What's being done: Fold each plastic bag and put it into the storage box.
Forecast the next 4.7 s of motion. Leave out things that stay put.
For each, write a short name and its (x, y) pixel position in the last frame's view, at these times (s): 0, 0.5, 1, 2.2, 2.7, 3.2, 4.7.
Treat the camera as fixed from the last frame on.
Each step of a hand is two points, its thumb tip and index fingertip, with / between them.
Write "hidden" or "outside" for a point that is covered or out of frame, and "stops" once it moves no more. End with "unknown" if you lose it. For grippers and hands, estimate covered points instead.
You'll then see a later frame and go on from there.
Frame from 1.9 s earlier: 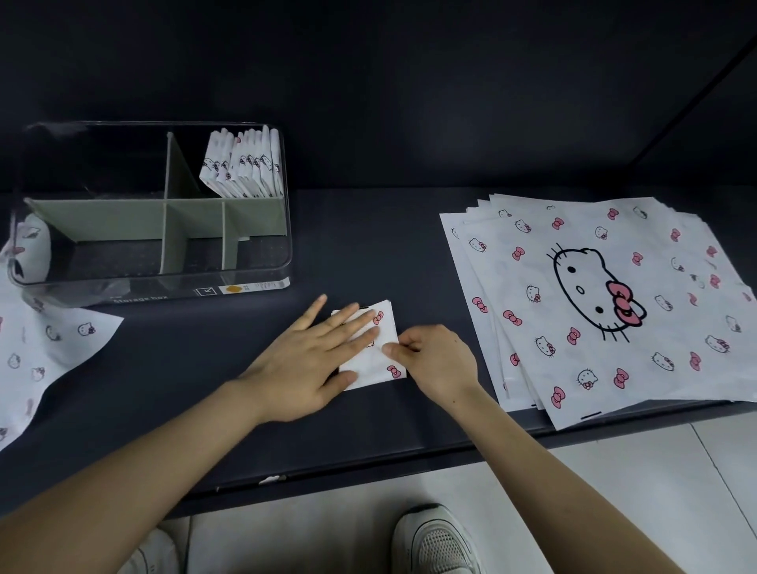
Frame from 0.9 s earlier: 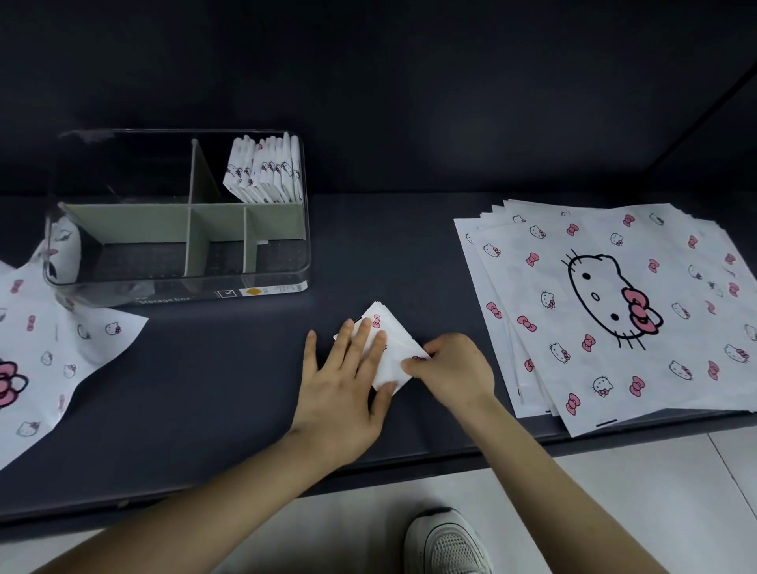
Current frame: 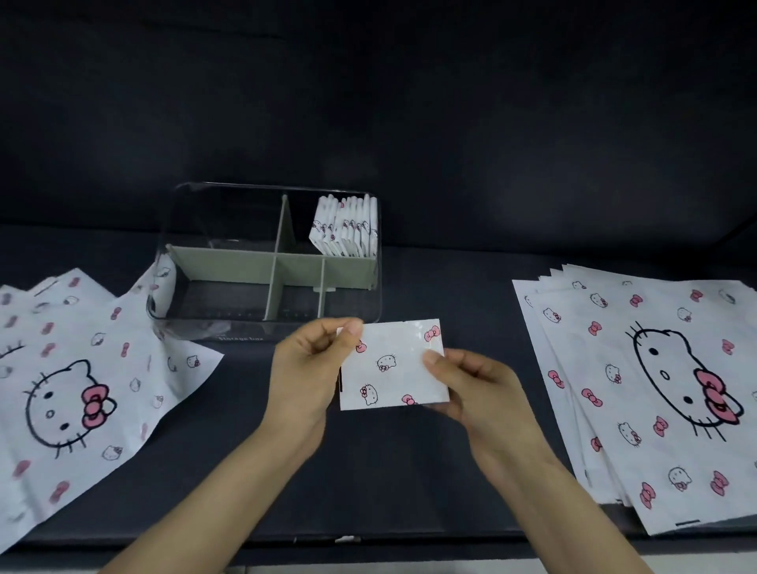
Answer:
white Hello Kitty plastic bag: (392, 363) (350, 277) (334, 285) (341, 286) stops
white Hello Kitty plastic bag: (69, 402) (69, 402) (69, 402) (59, 434) (262, 492) (456, 445) (442, 417)
left hand: (357, 325)/(364, 327) (196, 297)/(169, 284) (165, 310)/(153, 291) (170, 394)/(199, 385) (320, 503)/(323, 460) (397, 512)/(410, 458) (368, 437)/(372, 424)
right hand: (420, 357)/(412, 361) (358, 264)/(363, 271) (302, 323)/(332, 291) (324, 385)/(324, 351) (333, 428)/(341, 380) (485, 376)/(486, 343) (493, 378)/(484, 375)

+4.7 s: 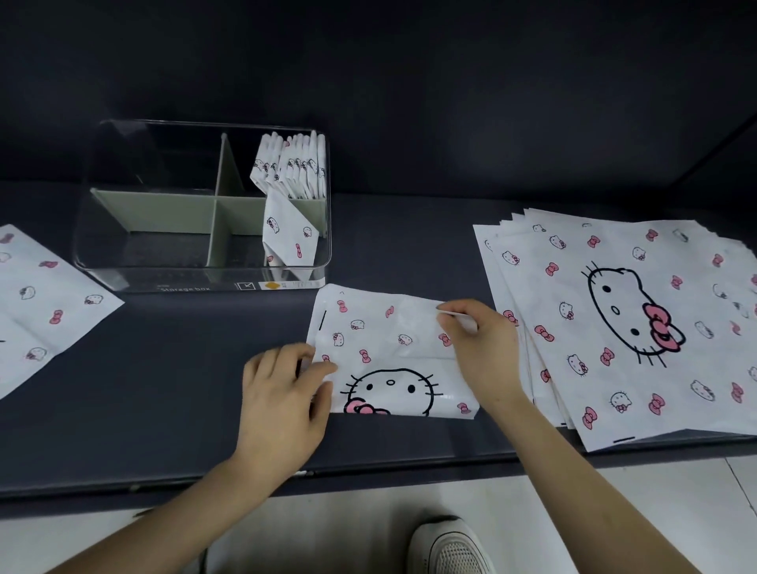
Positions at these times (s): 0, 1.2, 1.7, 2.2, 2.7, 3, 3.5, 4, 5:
white Hello Kitty plastic bag: (396, 357) (405, 363) (399, 364) (400, 362) (400, 337) (395, 325) (399, 325) (403, 326) (402, 353)
left hand: (319, 379)/(326, 368) (346, 397)/(359, 359) (352, 406)/(358, 360) (352, 401)/(363, 358) (337, 339)/(348, 350) (338, 305)/(310, 341) (368, 333)/(367, 305) (380, 339)/(366, 306) (373, 347)/(388, 308)
right hand: (446, 317)/(436, 314) (449, 308)/(448, 311) (419, 396)/(414, 363) (446, 409)/(446, 413) (443, 358)/(447, 350) (444, 314)/(450, 331) (449, 315)/(472, 332) (441, 317)/(453, 294) (432, 358)/(445, 358)

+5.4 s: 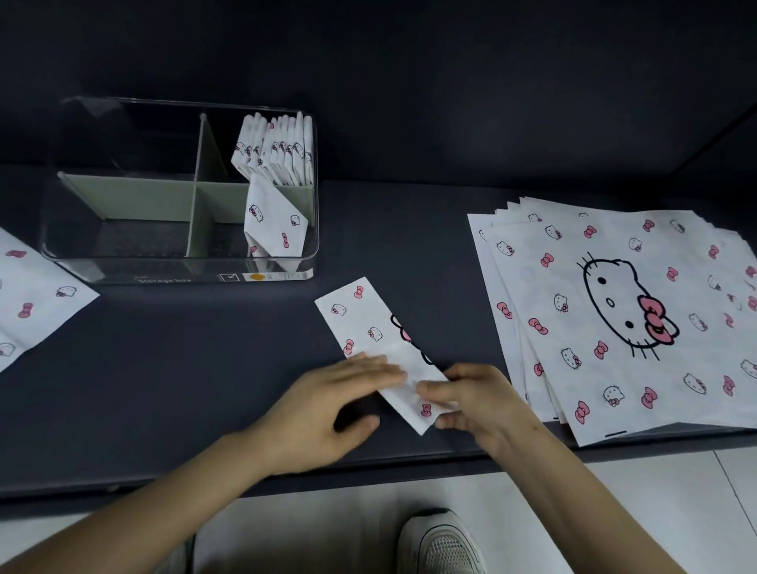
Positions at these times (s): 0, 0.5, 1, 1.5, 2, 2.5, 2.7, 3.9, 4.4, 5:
white Hello Kitty plastic bag: (274, 220) (274, 220) (274, 220) (274, 220) (274, 220) (274, 220) (274, 220) (273, 216) (249, 216) (252, 217)
white Hello Kitty plastic bag: (387, 354) (379, 332) (381, 337) (383, 341) (390, 337) (395, 334) (393, 335) (327, 195) (284, 208) (273, 211)
left hand: (379, 410)/(401, 367) (370, 338)/(349, 372) (361, 332)/(350, 312) (369, 346)/(368, 320) (385, 331)/(383, 301) (385, 340)/(373, 302) (382, 342)/(369, 314) (253, 214)/(245, 185) (232, 218)/(233, 197) (65, 282)/(66, 287)
right hand: (413, 389)/(425, 386) (408, 329)/(405, 324) (409, 331)/(409, 346) (412, 333)/(410, 341) (416, 330)/(418, 342) (443, 355)/(452, 329) (433, 342)/(439, 336) (343, 179)/(336, 183) (281, 218)/(279, 216) (245, 228)/(272, 208)

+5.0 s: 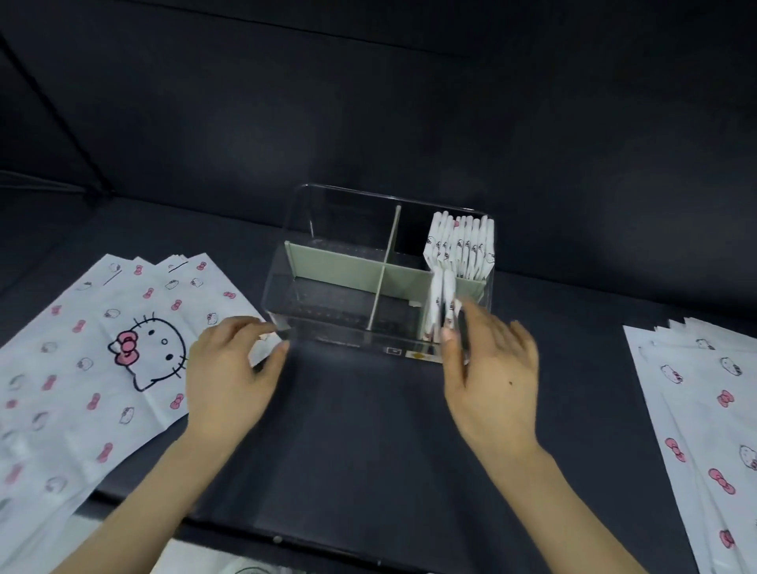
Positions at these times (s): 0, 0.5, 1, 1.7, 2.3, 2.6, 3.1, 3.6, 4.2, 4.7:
white Hello Kitty plastic bag: (149, 353) (154, 350) (387, 473) (667, 516) (637, 501) (610, 498) (589, 492) (580, 485) (576, 483) (571, 483)
left hand: (282, 336)/(273, 336) (224, 359)/(221, 353) (432, 540)/(452, 498) (625, 556)/(633, 543) (524, 471)/(542, 461) (507, 478)/(526, 454) (486, 454)/(488, 396) (491, 480)/(512, 443) (486, 491)/(495, 445) (497, 502)/(491, 447)
right hand: (449, 325)/(462, 305) (469, 428)/(478, 403) (520, 452)/(512, 422) outside (672, 495)/(714, 552) (642, 495)/(672, 545) (614, 491)/(680, 540) (614, 483)/(656, 528) (612, 480)/(654, 522) (562, 519)/(579, 464)

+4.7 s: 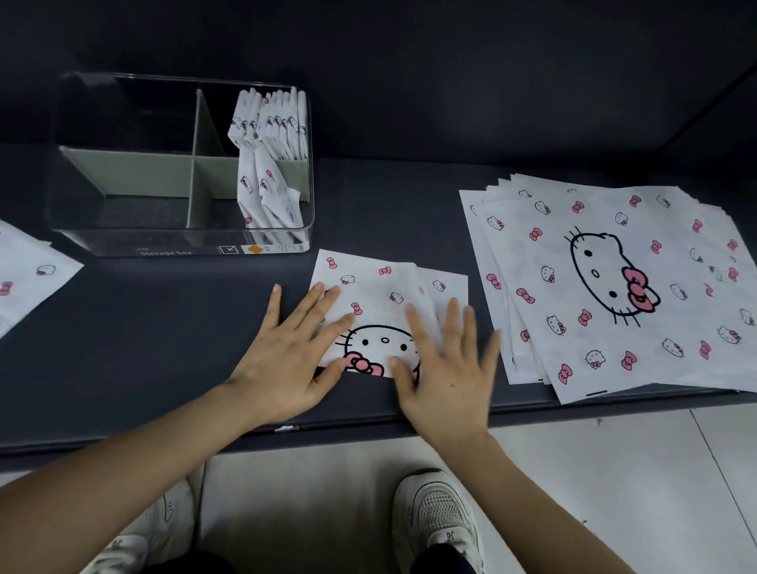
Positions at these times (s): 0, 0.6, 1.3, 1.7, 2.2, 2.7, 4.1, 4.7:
white Hello Kitty plastic bag: (387, 318) (390, 320) (394, 291) (390, 289) (388, 291) (388, 289) (397, 311) (404, 288)
left hand: (344, 358)/(344, 318) (344, 354)/(348, 317) (332, 269)/(317, 291) (322, 275)/(317, 256) (340, 288)/(351, 266) (362, 299)/(356, 268) (406, 343)/(423, 311) (384, 298)/(390, 314)
right hand: (398, 356)/(414, 310) (433, 376)/(429, 374) (439, 310)/(438, 295) (448, 281)/(454, 302) (452, 277)/(463, 302) (421, 284)/(441, 253) (433, 343)/(438, 323) (417, 301)/(411, 306)

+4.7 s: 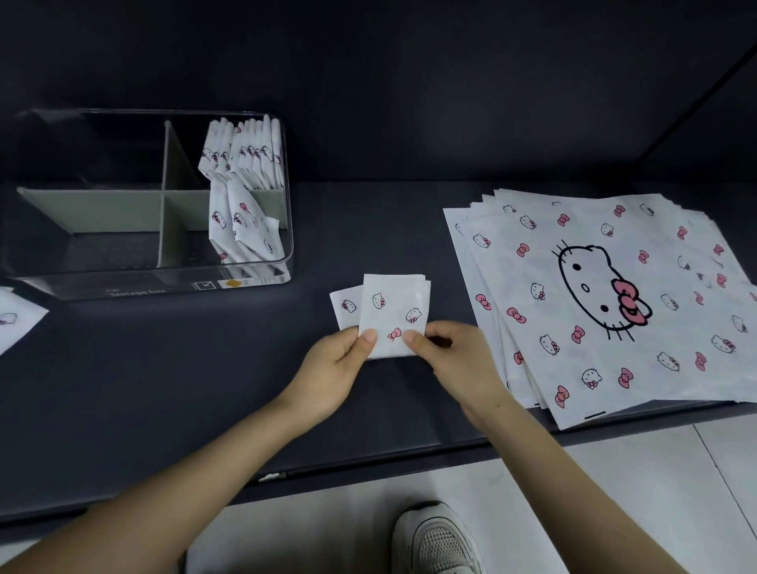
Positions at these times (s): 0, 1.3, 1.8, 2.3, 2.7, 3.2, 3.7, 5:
white Hello Kitty plastic bag: (251, 220) (251, 220) (251, 220) (251, 220) (251, 220) (251, 220) (239, 223) (229, 225)
white Hello Kitty plastic bag: (392, 316) (365, 334) (367, 335) (369, 331) (360, 343) (337, 223) (254, 193) (257, 221)
white Hello Kitty plastic bag: (14, 320) (14, 320) (14, 320) (14, 320) (14, 320) (14, 320) (14, 320) outside
left hand: (371, 328)/(379, 343) (350, 362)/(362, 323) (362, 369)/(361, 327) (369, 368)/(361, 329) (331, 312)/(337, 312) (237, 235)/(218, 229) (207, 221)/(217, 204) outside
right hand: (406, 330)/(400, 335) (382, 325)/(395, 339) (417, 338)/(440, 340) (404, 342)/(408, 332) (393, 342)/(398, 303) (363, 227)/(356, 224) (279, 230)/(267, 213) (308, 327)/(335, 308)

